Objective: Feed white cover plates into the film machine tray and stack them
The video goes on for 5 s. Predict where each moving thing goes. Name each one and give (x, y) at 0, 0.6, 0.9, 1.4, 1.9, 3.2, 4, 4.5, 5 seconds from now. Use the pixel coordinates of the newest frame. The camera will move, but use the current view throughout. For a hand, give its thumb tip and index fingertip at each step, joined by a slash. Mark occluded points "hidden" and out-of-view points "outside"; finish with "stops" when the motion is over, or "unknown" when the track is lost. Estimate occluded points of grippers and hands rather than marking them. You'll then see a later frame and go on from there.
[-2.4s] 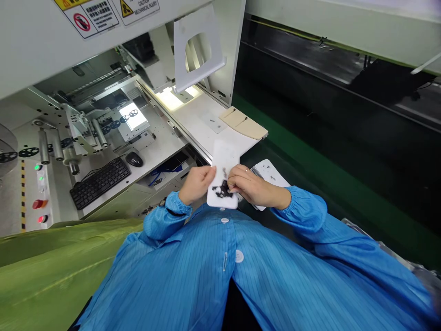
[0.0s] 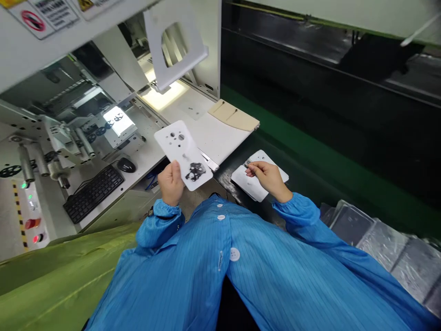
white cover plate with black film patches: (183, 154) (191, 171) (190, 174) (183, 173) (182, 169) (195, 160) (215, 167) (215, 165) (213, 163)
white cover plate: (248, 185) (246, 180) (235, 145) (215, 135) (213, 131) (212, 118) stops
left hand: (177, 163)/(178, 178) (185, 174)/(185, 188) (184, 175)/(184, 189) (174, 173)/(177, 187) (174, 169)/(175, 184) (199, 163)/(203, 170) (218, 174)/(218, 174) (220, 175)/(220, 175) (217, 171)/(218, 170)
right hand: (248, 166)/(244, 169) (255, 189)/(253, 185) (246, 155)/(244, 153) (207, 152)/(214, 141) (206, 145)/(214, 135) (207, 157)/(208, 164) (223, 173)/(224, 175) (226, 173)/(227, 178) (226, 171)/(227, 176)

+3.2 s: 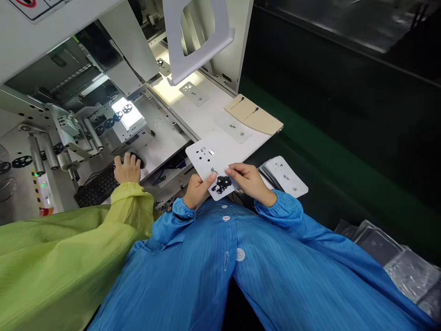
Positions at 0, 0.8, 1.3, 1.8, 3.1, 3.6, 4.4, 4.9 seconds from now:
white cover plate with black film patches: (210, 169) (233, 181) (234, 179) (230, 176) (231, 174) (233, 173) (221, 173) (212, 171)
left hand: (215, 174)/(217, 179) (237, 192)/(234, 187) (239, 193)/(237, 188) (236, 188)/(235, 183) (236, 186)/(235, 184) (238, 187)/(237, 185) (226, 180)/(229, 176) (215, 178)/(220, 181)
right hand: (225, 169)/(224, 175) (242, 190)/(242, 192) (246, 191)/(246, 195) (246, 187)/(246, 193) (240, 187)/(241, 188) (243, 185)/(247, 193) (263, 179)/(254, 184) (262, 188)/(257, 184)

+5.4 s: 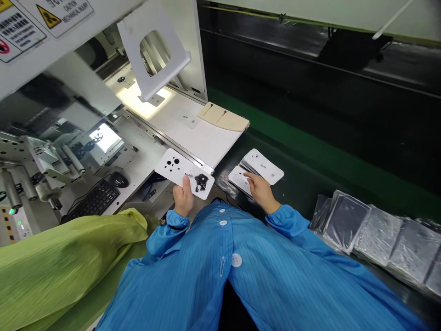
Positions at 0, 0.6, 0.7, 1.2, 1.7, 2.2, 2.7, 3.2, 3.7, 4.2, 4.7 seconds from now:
white cover plate with black film patches: (185, 173) (187, 178) (186, 177) (177, 180) (174, 177) (174, 176) (180, 171) (203, 178) (217, 189) (220, 186) (224, 185)
white cover plate: (241, 179) (240, 178) (240, 178) (208, 132) (204, 129) stops
left hand: (186, 176)/(194, 185) (189, 179)/(194, 185) (188, 178)/(194, 186) (177, 180)/(185, 188) (174, 177)/(182, 186) (174, 176)/(182, 186) (183, 173)/(190, 178) unknown
right hand: (245, 178)/(241, 176) (251, 190)/(248, 185) (255, 184)/(253, 180) (217, 147)/(213, 142) (204, 152)/(208, 142) (203, 149)/(206, 139) (202, 173)/(199, 178) (226, 181)/(220, 182) (228, 171)/(219, 170) (230, 169)/(227, 169) (233, 170)/(230, 169)

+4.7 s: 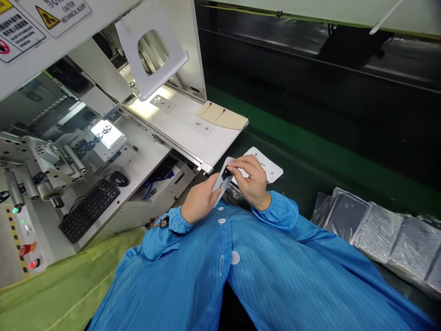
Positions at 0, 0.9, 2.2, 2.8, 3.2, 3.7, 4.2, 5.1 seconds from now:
white cover plate with black film patches: (222, 182) (223, 184) (226, 182) (220, 186) (198, 187) (197, 188) (188, 187) (182, 183)
white cover plate: (243, 180) (243, 180) (243, 180) (243, 180) (243, 180) (244, 179) (219, 140) (212, 137)
left hand: (220, 189)/(221, 174) (223, 191)/(222, 172) (221, 191)/(225, 173) (220, 190)/(218, 168) (199, 187)/(193, 170) (198, 189)/(193, 173) (188, 188)/(182, 174) (182, 182)/(178, 171)
right hand: (231, 167)/(228, 166) (230, 169)/(227, 167) (234, 170)/(230, 171) (236, 171)/(230, 171) (240, 181)/(242, 183) (245, 189)/(244, 184) (232, 150)/(225, 142) (198, 151)/(209, 140)

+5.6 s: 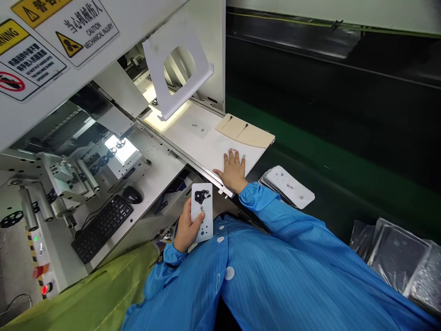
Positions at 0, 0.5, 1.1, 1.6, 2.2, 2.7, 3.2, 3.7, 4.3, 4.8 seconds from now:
white cover plate with black film patches: (202, 211) (202, 212) (203, 213) (202, 215) (203, 218) (218, 213) (234, 226) (247, 239) (264, 240) (288, 260)
left hand: (202, 211)/(196, 196) (203, 211)/(196, 196) (204, 212)/(198, 197) (203, 214)/(196, 198) (203, 215)/(196, 199) (219, 216)/(214, 197) (233, 228)/(230, 205) (248, 238)/(241, 211) (262, 243)/(258, 217) (279, 230)/(275, 237)

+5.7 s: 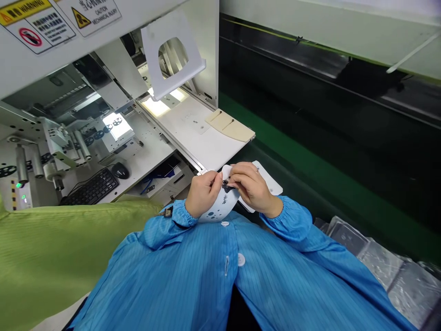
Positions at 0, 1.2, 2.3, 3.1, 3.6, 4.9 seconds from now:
white cover plate with black film patches: (223, 195) (216, 195) (218, 195) (216, 192) (219, 191) (194, 183)
left hand: (222, 174)/(220, 186) (216, 170)/(210, 184) (219, 176)/(214, 187) (213, 173)/(210, 185) (215, 175)/(213, 183) (182, 167)/(182, 175)
right hand: (232, 184)/(228, 185) (243, 191)/(233, 193) (231, 184)/(223, 184) (245, 188)/(246, 182) (233, 180)/(228, 180) (240, 204)/(240, 194)

